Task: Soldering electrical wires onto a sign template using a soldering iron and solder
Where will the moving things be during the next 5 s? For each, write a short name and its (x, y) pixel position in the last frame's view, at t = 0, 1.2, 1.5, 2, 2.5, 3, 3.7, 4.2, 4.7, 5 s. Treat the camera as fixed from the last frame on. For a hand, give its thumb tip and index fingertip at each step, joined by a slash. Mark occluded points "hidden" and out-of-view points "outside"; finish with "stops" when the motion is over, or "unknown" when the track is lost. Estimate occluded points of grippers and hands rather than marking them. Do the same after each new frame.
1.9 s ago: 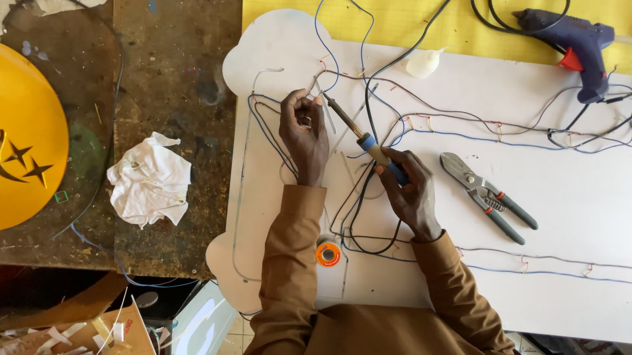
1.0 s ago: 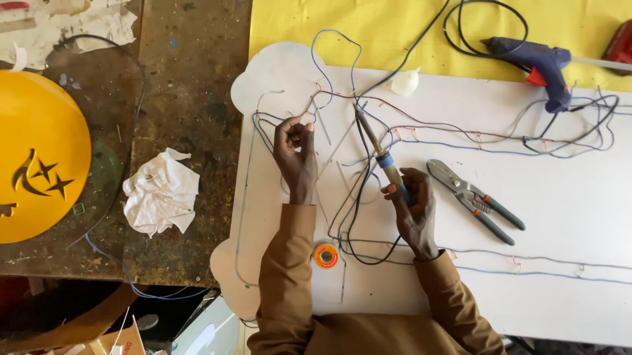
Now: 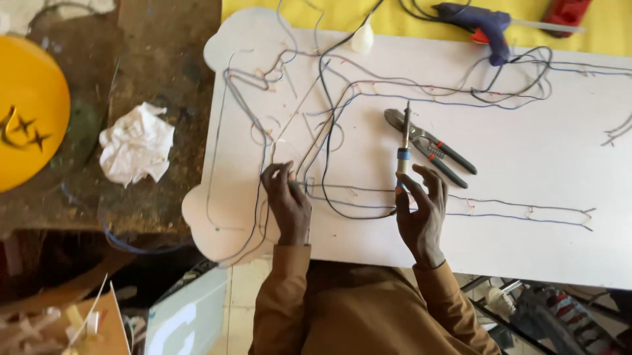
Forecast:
left hand: (291, 177)/(295, 164) outside outside outside outside outside outside outside outside outside
right hand: (401, 188)/(398, 175) outside outside outside outside outside outside outside outside outside

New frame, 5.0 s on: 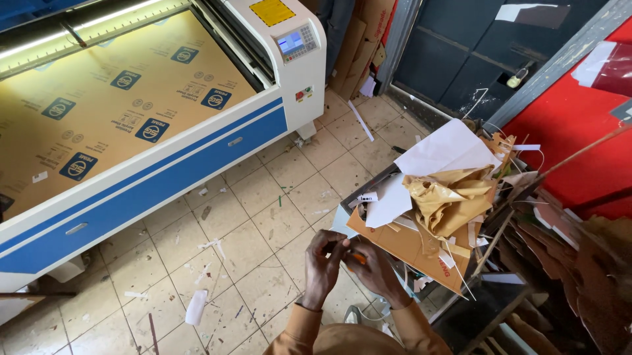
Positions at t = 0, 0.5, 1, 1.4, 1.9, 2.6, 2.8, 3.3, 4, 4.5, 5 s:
orange solder spool: (357, 258) (361, 256) (360, 258) (362, 255) (365, 257) (362, 260) (359, 259) (347, 259) (358, 258) (365, 259) (378, 276)
left hand: (347, 240)/(346, 241) (348, 240)/(350, 244) (337, 234)/(342, 237) (351, 237)/(353, 242) (349, 238)/(353, 241) (350, 242)/(352, 245) (346, 242)/(347, 245) (334, 243)/(336, 247) (347, 242)/(349, 247) (355, 241)/(356, 246) (368, 255)/(367, 261)
right hand: (345, 258)/(344, 259) (346, 250)/(349, 258) (346, 251)/(347, 256) (351, 246)/(355, 255) (353, 252)/(356, 259) (348, 252)/(349, 259) (345, 251)/(347, 257) (331, 251)/(335, 262) (344, 249)/(350, 262) (352, 250)/(360, 264) (366, 268)/(368, 281)

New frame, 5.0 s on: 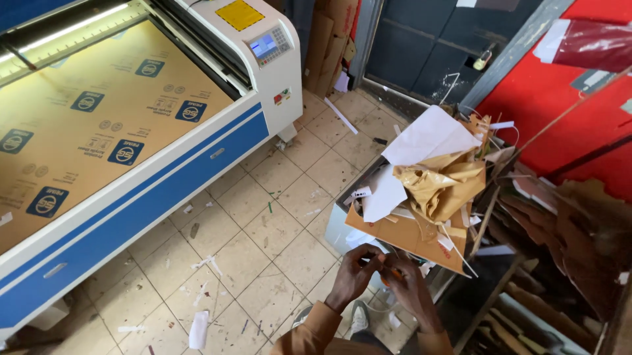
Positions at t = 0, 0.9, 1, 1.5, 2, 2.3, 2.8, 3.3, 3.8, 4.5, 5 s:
orange solder spool: (393, 272) outside outside outside outside outside outside stops
left hand: (384, 254)/(383, 259) outside outside outside outside outside outside outside outside outside outside
right hand: (383, 267)/(386, 279) outside outside outside outside outside outside outside outside outside outside

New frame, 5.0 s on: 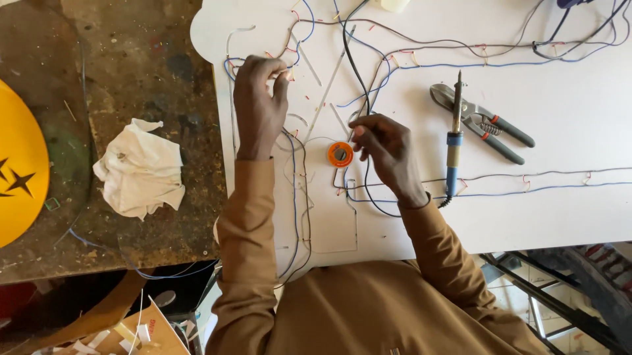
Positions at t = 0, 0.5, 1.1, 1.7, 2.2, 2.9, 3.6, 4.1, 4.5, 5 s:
small white glue bottle: (394, 4) (394, 4) (394, 4) (394, 4) (394, 4) (386, 17) (352, 57) (342, 49) stops
thin blue and dark wires: (292, 34) (298, 47) (297, 40) (299, 36) (292, 35) (296, 32) stops
left hand: (282, 75)/(285, 71) (298, 58)/(296, 49) (294, 56)/(302, 47) (296, 51)/(302, 44) (296, 54)/(302, 47) (288, 49)/(301, 44) (297, 57)/(302, 27) (304, 47)/(305, 25) (297, 54)/(301, 22) (303, 48)/(302, 21)
right hand: (357, 129)/(350, 127) (308, 33)/(307, 35) (305, 27)/(304, 27) (312, 22)/(307, 14) (357, 79)/(350, 71) (370, 13)/outside (342, 61)/(353, 48) (333, 56)/(342, 39) stops

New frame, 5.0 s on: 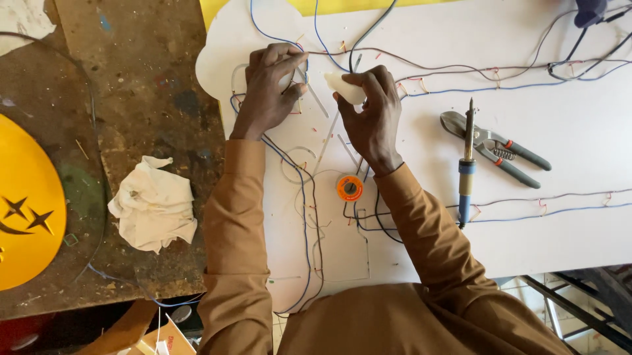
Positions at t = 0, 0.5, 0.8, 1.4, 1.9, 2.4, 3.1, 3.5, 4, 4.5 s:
small white glue bottle: (348, 89) (370, 88) (384, 71) (402, 27) stops
left hand: (310, 85)/(308, 56) (307, 87)/(311, 52) (306, 90)/(313, 58) (306, 89)/(313, 59) (305, 79)/(312, 57) stops
right hand: (339, 95)/(346, 81) (364, 90)/(385, 79) (372, 78)/(388, 54) (398, 55)/(442, 17) (353, 111)/(351, 101) (343, 123)/(336, 117) (321, 96)/(309, 73) (324, 95)/(311, 73) (330, 99)/(315, 67) (353, 132)/(343, 114)

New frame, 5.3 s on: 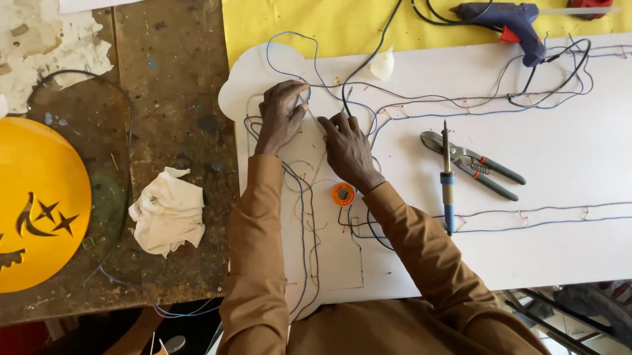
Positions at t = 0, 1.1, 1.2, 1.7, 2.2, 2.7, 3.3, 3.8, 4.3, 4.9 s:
left hand: (304, 109)/(309, 86) (305, 111)/(309, 104) (305, 110)/(309, 104) (307, 110)/(309, 103) (307, 109)/(309, 102) (306, 107)/(310, 105) (309, 106)/(311, 102) (301, 95)/(299, 81) (300, 81)/(299, 83) (296, 79)/(294, 79)
right hand: (329, 139)/(321, 120) (326, 138)/(320, 120) (327, 131)/(319, 118) (323, 99)/(311, 90) (321, 98)/(310, 89) (320, 98)/(312, 87) stops

